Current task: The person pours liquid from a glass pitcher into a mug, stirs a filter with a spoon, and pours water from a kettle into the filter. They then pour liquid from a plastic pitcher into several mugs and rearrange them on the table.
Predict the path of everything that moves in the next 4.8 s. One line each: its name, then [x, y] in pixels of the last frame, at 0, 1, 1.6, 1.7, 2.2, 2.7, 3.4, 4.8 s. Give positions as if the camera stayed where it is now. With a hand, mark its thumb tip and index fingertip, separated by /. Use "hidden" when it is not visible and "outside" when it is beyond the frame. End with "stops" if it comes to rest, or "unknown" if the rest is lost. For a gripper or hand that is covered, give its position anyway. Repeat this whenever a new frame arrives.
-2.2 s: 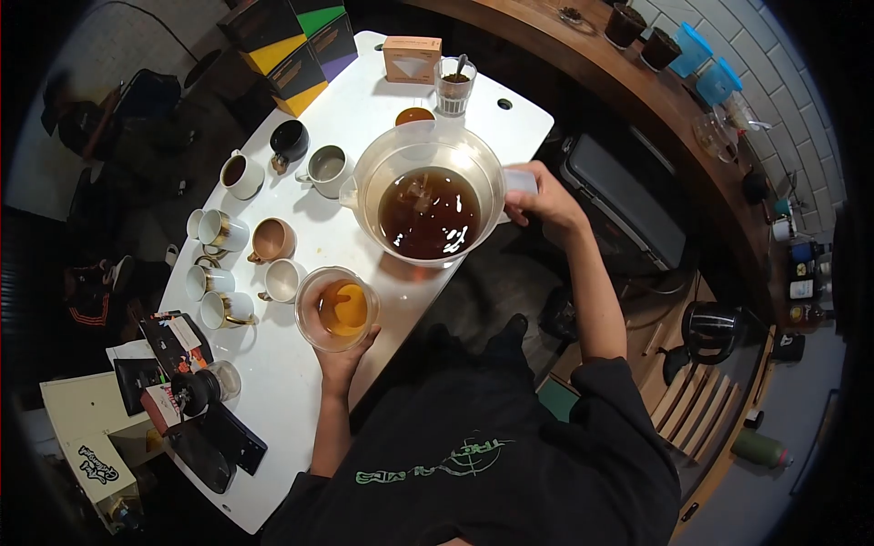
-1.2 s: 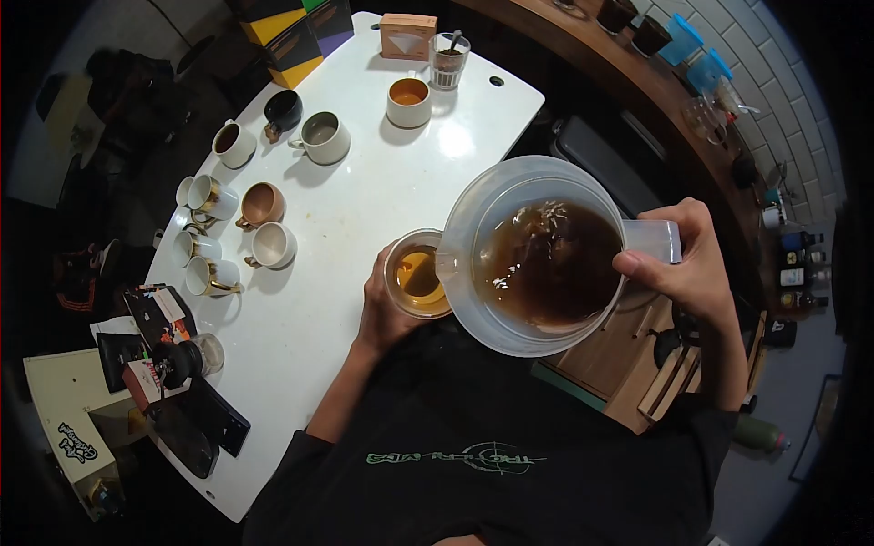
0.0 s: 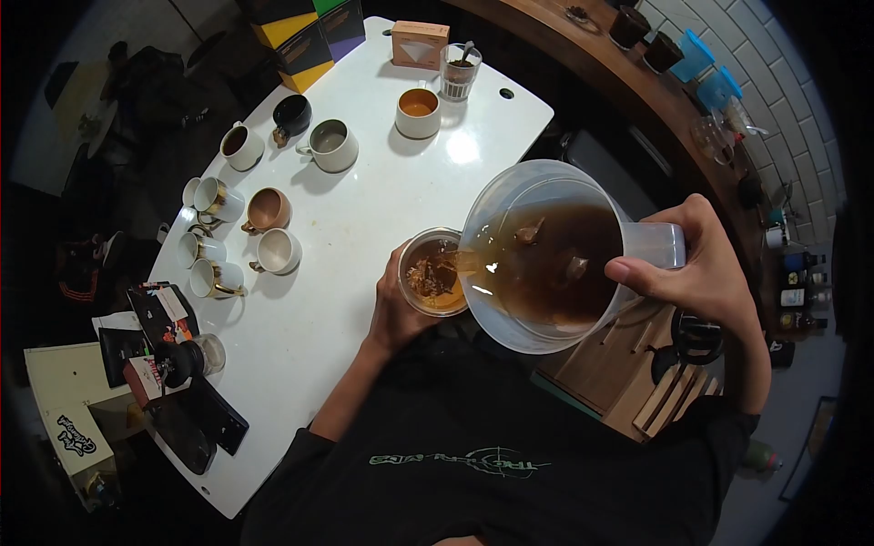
clear plastic pitcher: [546, 257] [572, 257] [605, 198] [609, 184] [623, 131] [610, 98] [613, 91] [580, 96]
clear plastic cup: [436, 273] [415, 245] [349, 125] [347, 106] [352, 63] [356, 72] [360, 84] [362, 88]
left hand: [461, 305]/[426, 243] [445, 275]/[417, 228] [389, 150]/[354, 125] [388, 125]/[350, 104] [387, 68]/[340, 66] [386, 74]/[338, 76] [389, 88]/[341, 89] [358, 135]/[306, 150]
right hand: [607, 281]/[642, 246] [665, 283]/[647, 282] [705, 228]/[678, 224] [708, 211]/[681, 205] [719, 142]/[695, 138] [695, 103]/[668, 113] [694, 93]/[675, 115] [665, 92]/[643, 95]

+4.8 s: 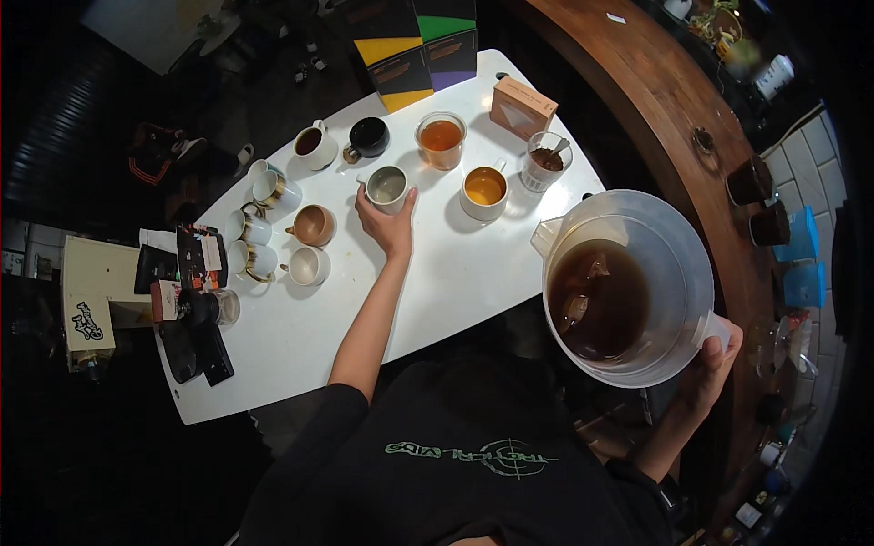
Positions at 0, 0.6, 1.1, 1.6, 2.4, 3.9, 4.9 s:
clear plastic pitcher: [625, 289] [554, 337] [434, 389] [369, 423] [347, 425] [347, 429] [349, 420]
white mug with grey interior: [388, 188] [402, 235] [404, 333] [384, 357] [373, 361] [373, 356] [363, 308]
left hand: [416, 192]/[363, 187] [426, 248]/[378, 215] [414, 358]/[387, 299] [395, 383]/[372, 326] [387, 388]/[360, 333] [387, 387]/[361, 327] [382, 333]/[352, 287]
right hand: [711, 345]/[697, 318] [658, 384]/[662, 366] [520, 430]/[578, 409] [435, 466]/[514, 454] [412, 465]/[504, 452] [410, 468]/[503, 455] [411, 454]/[458, 455]

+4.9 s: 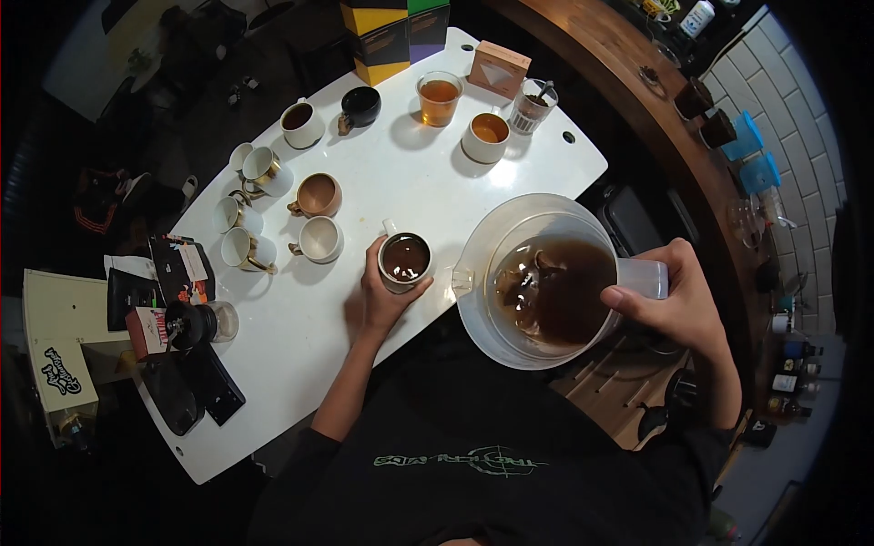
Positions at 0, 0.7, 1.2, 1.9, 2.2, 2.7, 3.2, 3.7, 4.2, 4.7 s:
clear plastic pitcher: [539, 281] [554, 283] [556, 301] [576, 294] [542, 237] [520, 180] [519, 172] stops
white mug with grey interior: [404, 259] [408, 254] [409, 255] [409, 255] [409, 255] [409, 255] [409, 255] [409, 255] [400, 234] [386, 160]
white mug with gold handle: [247, 250] [247, 250] [247, 250] [247, 250] [247, 250] [247, 250] [247, 250] [245, 250] [249, 263] [271, 280]
left hand: [431, 281]/[389, 238] [431, 274]/[393, 234] [441, 322]/[393, 277] [431, 321]/[418, 320] [429, 290]/[374, 254] [425, 283]/[378, 247] [352, 290]/[308, 282] [275, 253]/[225, 256] [270, 261]/[234, 263] [249, 290]/[209, 291]
right hand: [604, 296]/[621, 299] [625, 299]/[639, 303] [637, 323]/[643, 324] [658, 336]/[643, 343] [624, 274]/[611, 283] [591, 189]/[588, 213] [594, 186]/[590, 182] [407, 299]/[424, 234] [389, 257]/[406, 202] [379, 176]/[392, 138]

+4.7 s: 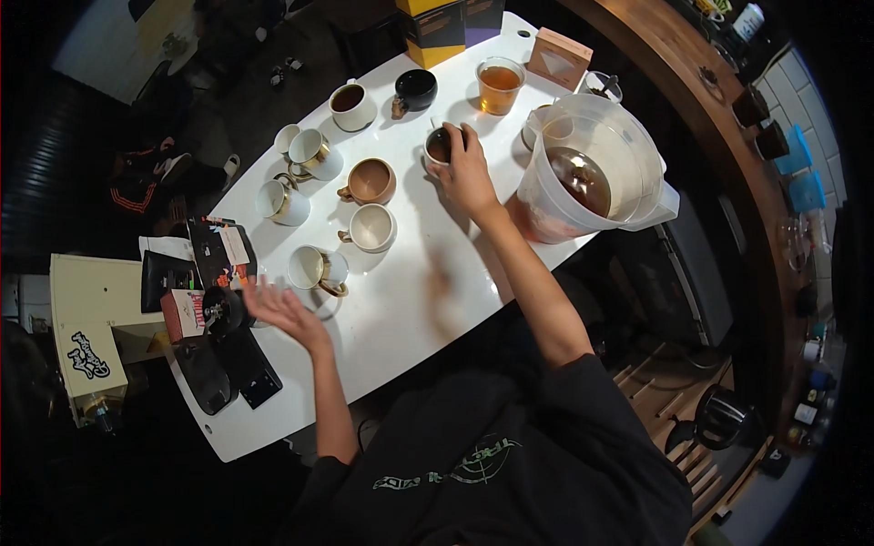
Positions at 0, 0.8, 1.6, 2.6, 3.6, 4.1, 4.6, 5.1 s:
white mug with gold handle: [283, 202] [285, 200] [302, 216] [320, 224] stops
white mug with gold handle: [315, 154] [315, 154] [315, 154] [317, 153] [355, 160] [397, 169] stops
brown ceramic mug: [371, 182] [367, 187] [408, 189] [456, 233] stops
teal cup with white interior: [289, 141] [289, 141] [289, 141] [289, 141] [289, 141] [289, 141] [299, 144] [283, 163]
left hand: [294, 280]/[251, 280] [295, 199]/[263, 175] [308, 220]/[287, 194] [321, 154]/[289, 127] [360, 172]/[343, 132] [408, 173]/[379, 132] [311, 148]/[290, 126] [299, 172]/[272, 131]
right hand: [437, 165]/[452, 125] [384, 202]/[345, 167] [412, 199]/[402, 171] [463, 266]/[460, 202] [482, 284]/[485, 230] [490, 284]/[495, 232] [486, 309]/[483, 258] [483, 284]/[479, 238]

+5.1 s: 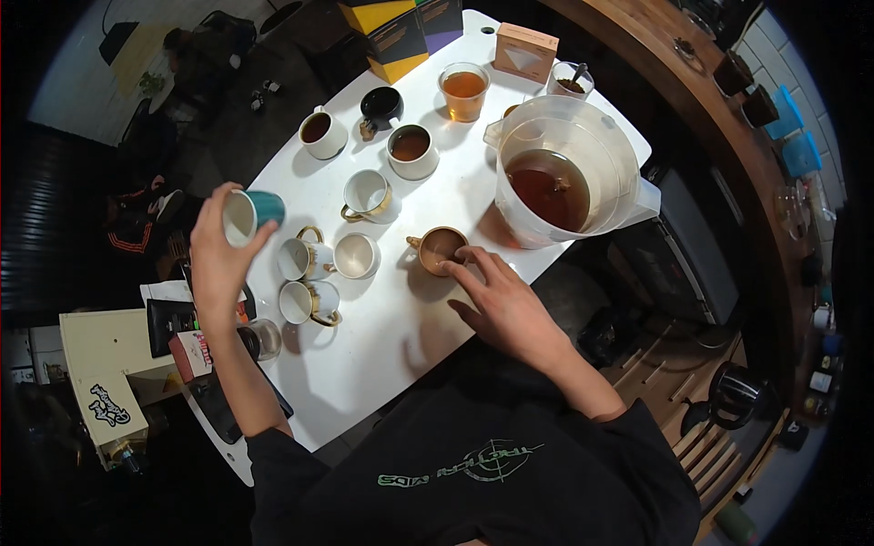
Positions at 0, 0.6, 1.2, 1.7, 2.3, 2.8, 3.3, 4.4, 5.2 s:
white mug with grey interior: [411, 150] [411, 150] [411, 150] [411, 150] [404, 151] [405, 151] [369, 159] [307, 194] [314, 193]
white mug with gold handle: [369, 195] [369, 195] [369, 195] [369, 195] [369, 195] [378, 207] [387, 218] stops
teal cup with white interior: [251, 217] [406, 323] [414, 315] stops
left hand: [268, 223]/[236, 188] [418, 344]/[403, 303] [427, 332]/[408, 294] [415, 350]/[373, 299] [396, 216]/[341, 180] [395, 221]/[358, 192] [402, 239]/[356, 195] [376, 322]/[349, 296] [376, 311]/[352, 293]
right hand: [460, 308]/[449, 265] [458, 330]/[450, 290] [479, 335]/[475, 299] [424, 272]/[416, 227] [402, 165]/[407, 126] [398, 172]/[409, 129] [370, 179]/[368, 135] [314, 213]/[297, 172] [323, 162]/[340, 129]

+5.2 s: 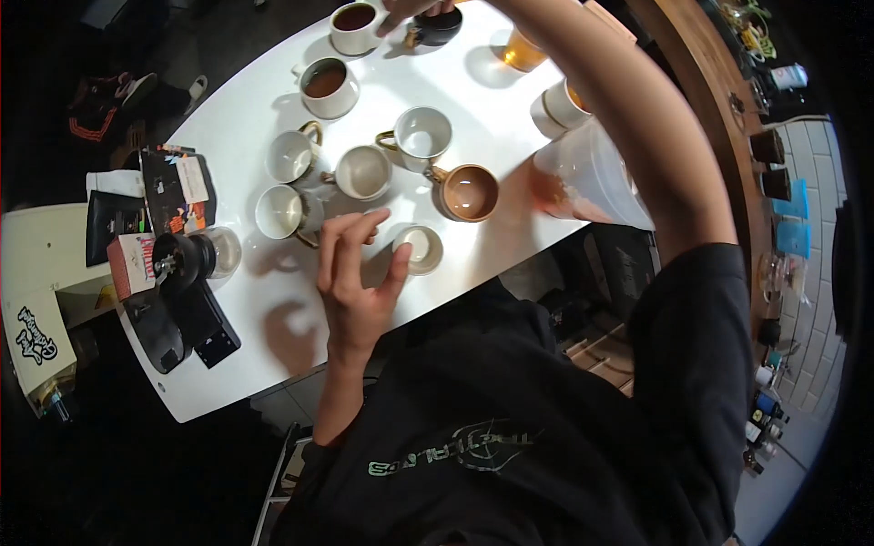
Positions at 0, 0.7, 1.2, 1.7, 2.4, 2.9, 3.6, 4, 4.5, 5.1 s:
clear plastic pitcher: [590, 177] [590, 177] [590, 177] [612, 191] [609, 192] [596, 168] [552, 159] [606, 276] [562, 390] [539, 482]
clear plastic cup: [523, 51] [523, 51] [523, 43] [454, 57] [386, 69] [395, 63] [395, 63] [395, 63] [395, 63] hidden
left hand: [412, 244]/[387, 214] [632, 263]/[651, 184] [627, 240]/[638, 185] [624, 231]/[633, 191] [625, 232]/[631, 194] [636, 237]/[615, 151] [590, 196]/[577, 153] [613, 378]/[604, 270] [585, 521]/[616, 443] [551, 541]/[577, 523]
right hand: [381, 46]/[404, 21] [545, 26]/outside [542, 60]/[511, 12] [489, 70]/[435, 29] [418, 83]/[358, 48] [731, 118]/[726, 103] [706, 225]/[690, 244] [707, 382]/[687, 394] [602, 509]/[584, 517] outside

